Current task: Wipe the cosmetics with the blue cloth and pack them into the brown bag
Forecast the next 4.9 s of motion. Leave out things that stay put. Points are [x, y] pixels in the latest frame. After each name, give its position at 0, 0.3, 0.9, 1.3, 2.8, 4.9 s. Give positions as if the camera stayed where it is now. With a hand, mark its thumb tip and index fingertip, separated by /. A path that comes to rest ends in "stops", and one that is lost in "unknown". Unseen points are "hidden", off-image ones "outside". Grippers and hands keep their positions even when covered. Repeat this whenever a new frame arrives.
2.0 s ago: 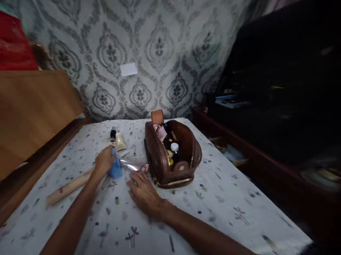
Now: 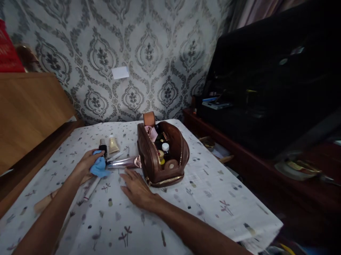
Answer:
blue cloth: [99, 167] [103, 188] [122, 184] [108, 196] hidden [122, 205]
dark bottle with silver cap: [103, 147] [113, 162] [125, 176] [121, 183] [118, 196] [138, 182]
left hand: [105, 150]/[103, 151] [113, 174]/[113, 160] [122, 182]/[126, 172] [116, 178]/[119, 181] [121, 196]/[122, 185] [126, 186]/[136, 186]
right hand: [122, 188]/[120, 176] [126, 175]/[125, 165] [124, 178]/[128, 175] [122, 180]/[127, 177] [119, 190]/[120, 184] [146, 171]/[145, 166]

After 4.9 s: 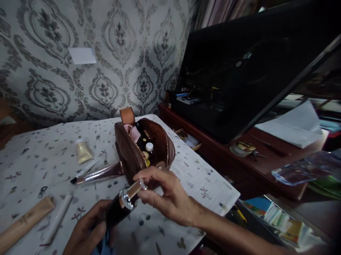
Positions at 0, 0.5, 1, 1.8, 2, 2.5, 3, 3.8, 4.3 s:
blue cloth: [104, 243] [135, 216] [138, 216] hidden hidden hidden hidden [107, 205] [101, 229]
dark bottle with silver cap: [124, 203] [158, 159] [167, 149] [158, 153] [156, 154] [155, 156] [155, 156] [157, 154] [157, 154]
left hand: [108, 213]/[120, 204] [146, 173]/[149, 165] [148, 181]/[149, 166] [146, 191]/[154, 174] [147, 191]/[155, 174] [148, 191]/[155, 174] [147, 191]/[155, 174] [114, 185]/[117, 180] [104, 205]/[111, 194]
right hand: [136, 195]/[132, 183] [171, 148]/[165, 143] [179, 134]/[173, 131] [159, 150]/[156, 143] [159, 151]/[155, 144] [156, 150]/[156, 148] [155, 149]/[156, 147] [127, 208]/[127, 206] [103, 212]/[98, 200]

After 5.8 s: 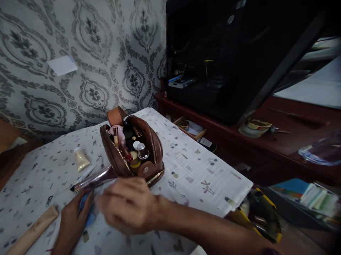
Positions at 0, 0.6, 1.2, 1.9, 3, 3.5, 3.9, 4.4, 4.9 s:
blue cloth: [87, 210] [88, 208] [86, 207] [87, 211] [88, 210] [89, 207] [88, 211] [73, 211] [64, 209]
slim white tube with black cap: [86, 175] [86, 175] [86, 175] [86, 175] [86, 175] [86, 175] [86, 175] [86, 175] [80, 189]
left hand: [92, 195]/[93, 191] [93, 194]/[95, 192] [93, 194]/[95, 193] [93, 195]/[95, 192] [93, 196]/[95, 193] [94, 194]/[96, 193] [91, 196]/[95, 197] [67, 193]/[70, 181] [64, 193]/[66, 190]
right hand: [100, 206]/[100, 204] [131, 155]/[128, 155] [129, 153]/[125, 153] [147, 139]/[146, 140] [150, 145]/[145, 145] [147, 142]/[144, 142] [137, 154]/[128, 149] [94, 209]/[82, 205] [93, 202]/[87, 198]

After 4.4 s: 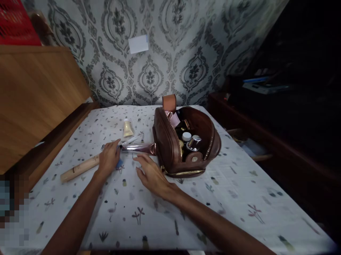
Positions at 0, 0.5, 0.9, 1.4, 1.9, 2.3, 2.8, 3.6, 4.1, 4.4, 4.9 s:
blue cloth: [119, 161] [119, 157] [147, 179] [134, 173] [124, 167] [115, 162] [120, 163] [140, 172] [135, 166] [131, 166] [124, 165]
slim white tube with black cap: [129, 141] [130, 149] [134, 155] [138, 164] [137, 166] [129, 170] [132, 168] [145, 166] [141, 166] [140, 167] [134, 168]
left hand: [119, 147]/[121, 140] [122, 146]/[121, 145] [148, 173]/[151, 173] [136, 160]/[137, 157] [127, 154]/[129, 158] [117, 149]/[120, 153] [124, 153]/[125, 151] [138, 172]/[142, 161] [133, 167]/[137, 156] [131, 167]/[137, 157] [130, 158]/[132, 155]
right hand: [139, 168]/[132, 161] [138, 163]/[134, 158] [141, 157]/[138, 162] [137, 162]/[138, 170] [139, 169]/[141, 166] [134, 177]/[136, 178] [134, 176]/[138, 168] [138, 171]/[144, 169] [137, 169]/[143, 170] [140, 166]/[143, 167] [139, 169]/[142, 167]

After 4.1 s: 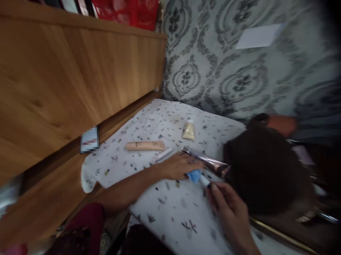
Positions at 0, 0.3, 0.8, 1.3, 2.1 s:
blue cloth: [194, 176] [190, 173] [187, 168] [191, 166] [195, 183]
slim white tube with black cap: [205, 181] [205, 181] [200, 179] [204, 179] [209, 188]
left hand: [192, 175]/[201, 167] [190, 174]/[201, 168] [199, 167]/[197, 163] [192, 167]/[203, 154] [199, 186]/[200, 187]
right hand: [209, 184]/[208, 187] [214, 184]/[210, 185] [212, 186]/[212, 184] [215, 186]/[214, 186] [213, 194]/[209, 187]

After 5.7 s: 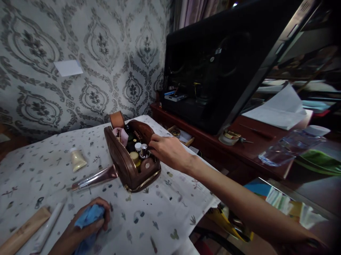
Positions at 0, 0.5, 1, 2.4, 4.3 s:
blue cloth: [90, 222] [89, 224] [88, 225] [82, 215] [80, 203]
short cream tube with white cap: [78, 160] [78, 160] [78, 160] [78, 160] [91, 209]
left hand: [103, 217]/[107, 210] [103, 220]/[108, 213] [103, 220]/[108, 213] [97, 201]/[97, 196] [90, 194]/[87, 178]
right hand: [151, 148]/[152, 150] [152, 150]/[154, 150] [156, 153]/[159, 158] unknown

